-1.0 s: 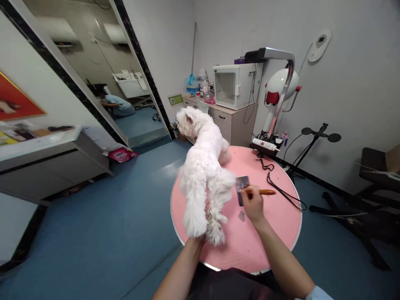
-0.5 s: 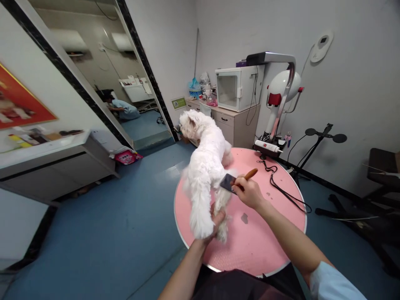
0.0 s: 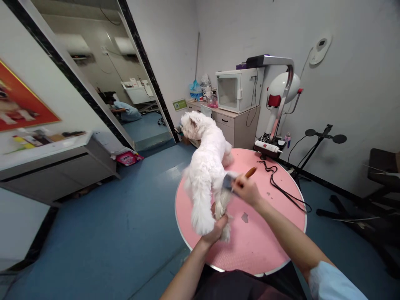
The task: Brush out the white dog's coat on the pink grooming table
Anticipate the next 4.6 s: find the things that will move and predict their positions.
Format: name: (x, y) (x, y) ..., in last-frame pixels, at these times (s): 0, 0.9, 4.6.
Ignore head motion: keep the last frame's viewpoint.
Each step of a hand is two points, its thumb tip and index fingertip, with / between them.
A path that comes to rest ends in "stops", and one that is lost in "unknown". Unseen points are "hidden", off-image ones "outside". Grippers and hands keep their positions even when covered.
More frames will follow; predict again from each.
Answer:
slicker brush with wooden handle: (238, 179) (246, 164) (233, 201)
left hand: (228, 214)/(226, 206) (227, 214)/(222, 202) (212, 206)/(216, 205)
right hand: (235, 183)/(239, 187) (240, 171)/(243, 177) (236, 198)/(238, 198)

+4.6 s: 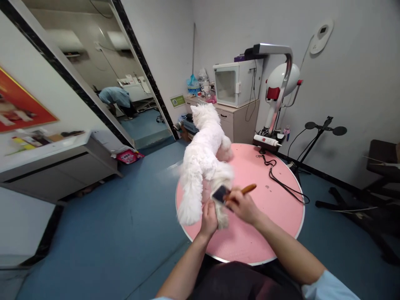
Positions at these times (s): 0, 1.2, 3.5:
slicker brush with wooden handle: (231, 194) (240, 185) (239, 183)

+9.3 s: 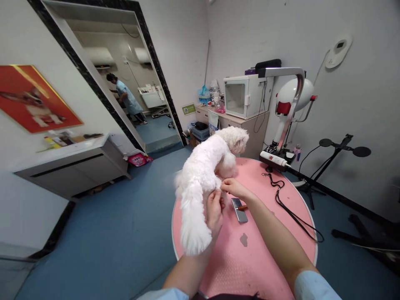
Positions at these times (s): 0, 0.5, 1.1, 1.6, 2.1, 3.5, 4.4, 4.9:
fluffy white dog: (204, 165) (204, 165) (205, 165) (203, 166) (207, 159) (209, 161) stops
left hand: (222, 188)/(222, 192) (219, 189)/(216, 195) (217, 190)/(215, 195) (217, 195)/(219, 197) (213, 179)/(213, 181) (209, 187)/(211, 188) (211, 183)/(212, 186) (212, 185)/(214, 186)
right hand: (222, 188)/(224, 190) (221, 187)/(223, 190) (220, 191)/(223, 195) (223, 187)/(226, 189) (220, 182)/(218, 184) stops

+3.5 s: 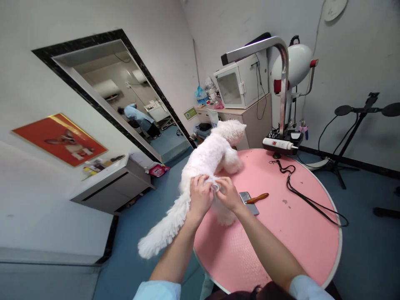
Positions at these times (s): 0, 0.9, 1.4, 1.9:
right hand: (219, 188)/(217, 182) (221, 184)/(221, 185) (221, 186)/(220, 184) (227, 181)/(228, 185)

